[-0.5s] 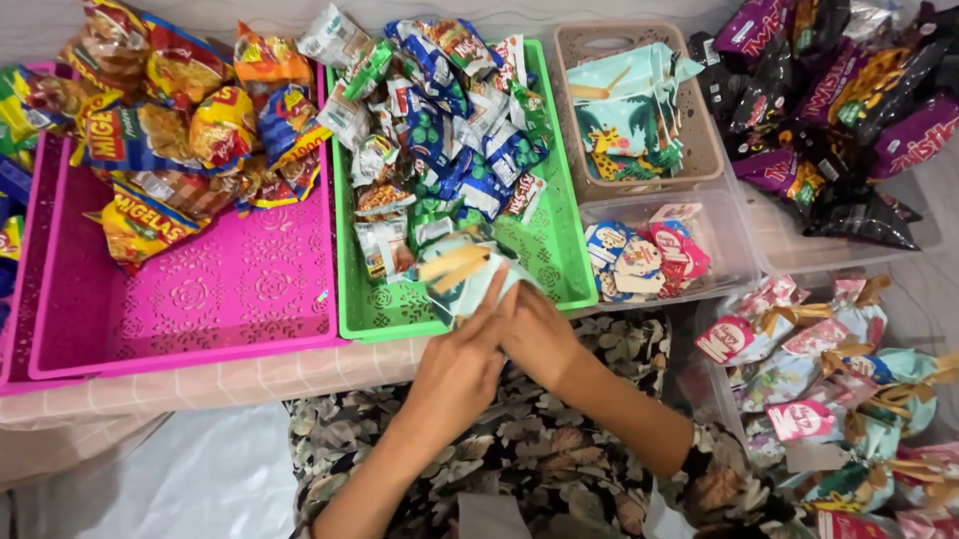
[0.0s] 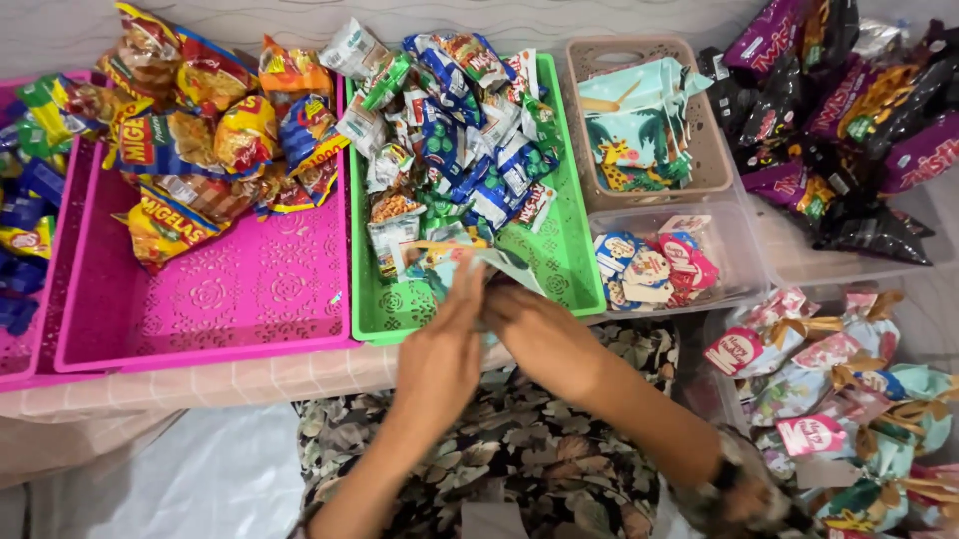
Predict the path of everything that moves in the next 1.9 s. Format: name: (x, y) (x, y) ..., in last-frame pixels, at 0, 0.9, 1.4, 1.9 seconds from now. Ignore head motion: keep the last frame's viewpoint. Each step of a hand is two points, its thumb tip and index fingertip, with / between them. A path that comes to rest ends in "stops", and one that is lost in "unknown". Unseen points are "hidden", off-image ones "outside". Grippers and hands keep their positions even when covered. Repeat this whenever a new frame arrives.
mint green gift pouch with tan ears: (468, 269) (195, 246) (206, 277) (209, 291)
blue and yellow noodle packet: (309, 130) (309, 130) (298, 103) (350, 181)
left hand: (462, 333)/(475, 262) (157, 324)/(156, 274) (164, 334)/(150, 287) (203, 343)/(186, 284)
right hand: (506, 340)/(494, 326) (331, 199)/(283, 196) (301, 141)/(259, 100) (307, 236)/(306, 153)

